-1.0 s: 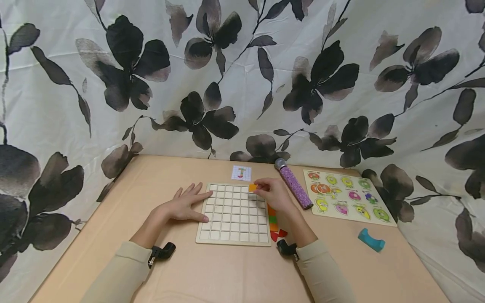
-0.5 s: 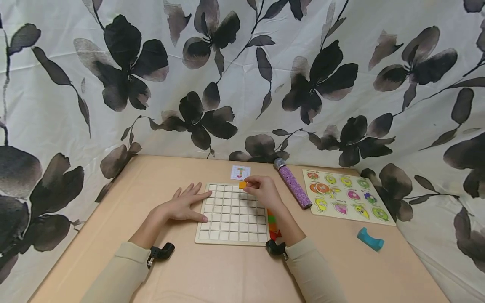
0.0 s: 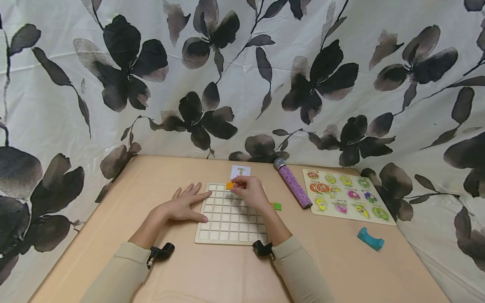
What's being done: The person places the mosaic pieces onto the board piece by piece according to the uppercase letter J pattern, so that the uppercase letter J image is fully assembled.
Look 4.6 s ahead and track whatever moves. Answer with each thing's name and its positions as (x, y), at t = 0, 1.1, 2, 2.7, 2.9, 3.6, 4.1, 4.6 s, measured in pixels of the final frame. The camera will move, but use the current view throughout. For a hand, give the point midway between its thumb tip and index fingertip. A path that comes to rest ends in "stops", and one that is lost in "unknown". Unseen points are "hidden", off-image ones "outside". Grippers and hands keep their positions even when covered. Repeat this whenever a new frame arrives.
orange square mosaic tile: (230, 185) (228, 195) stops
right hand: (229, 187) (227, 195) (227, 196) (228, 194) (228, 192) (234, 188) (248, 186) (260, 185)

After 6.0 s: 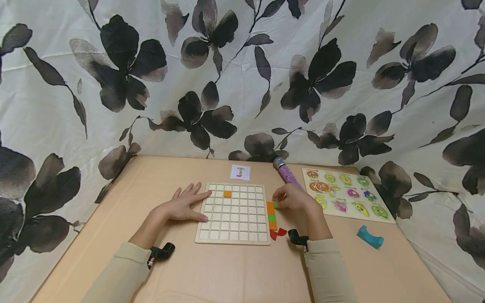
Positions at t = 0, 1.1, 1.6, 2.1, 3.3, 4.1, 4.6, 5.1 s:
green square mosaic tile: (277, 205) (276, 204) (276, 204) (276, 203) (261, 194) (249, 186) (244, 185) (238, 191)
right hand: (274, 204) (273, 206) (274, 205) (274, 203) (260, 194) (248, 187) (243, 187) (238, 192)

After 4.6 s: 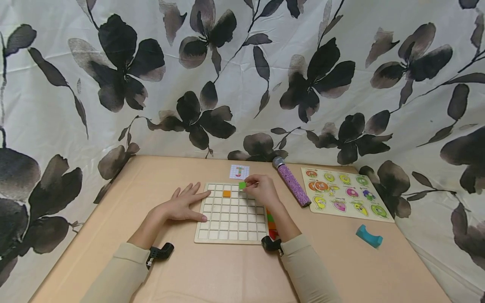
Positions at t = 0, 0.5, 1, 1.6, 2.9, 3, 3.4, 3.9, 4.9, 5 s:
green square mosaic tile: (242, 185) (237, 191) (235, 193) stops
right hand: (242, 187) (237, 192) (234, 193) (235, 194) (233, 192) (234, 190) (239, 188) (249, 187) (264, 195) (265, 197)

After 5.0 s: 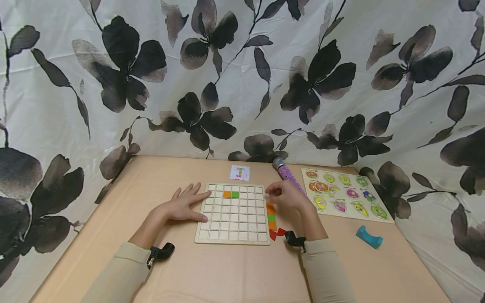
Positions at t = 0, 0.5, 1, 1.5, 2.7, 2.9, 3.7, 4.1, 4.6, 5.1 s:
orange square mosaic tile: (270, 206) (270, 206) (269, 206) (269, 205) (270, 202) (269, 201) (260, 196) (254, 194) (248, 192) (245, 191)
right hand: (265, 198) (267, 204) (266, 206) (266, 206) (267, 202) (266, 200) (259, 195) (254, 195) (247, 193) (244, 192)

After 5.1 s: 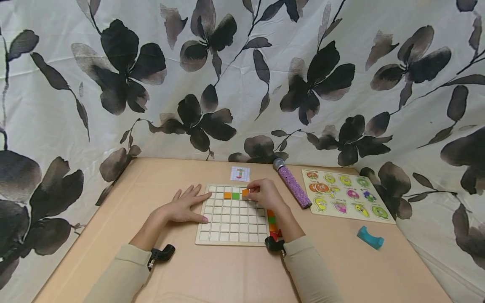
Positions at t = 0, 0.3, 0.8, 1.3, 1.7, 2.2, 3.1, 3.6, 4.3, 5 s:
right hand: (244, 194) (243, 195) (243, 196) (242, 197) (243, 198) (243, 197) (245, 192) (251, 193) (261, 195) (267, 208)

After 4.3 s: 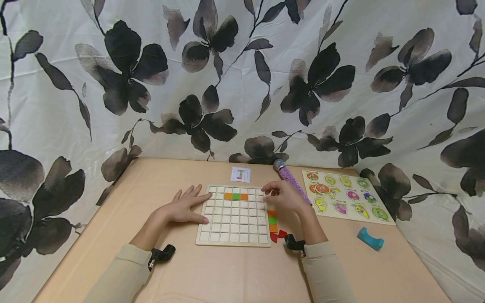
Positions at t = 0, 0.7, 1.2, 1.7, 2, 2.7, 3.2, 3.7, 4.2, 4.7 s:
orange square mosaic tile: (271, 214) (271, 214) (271, 214) (271, 214) (271, 214) (271, 212) (271, 208) (266, 202) (260, 200) (255, 199)
right hand: (262, 196) (267, 208) (270, 214) (269, 215) (270, 215) (269, 211) (268, 206) (264, 201) (259, 201) (253, 200)

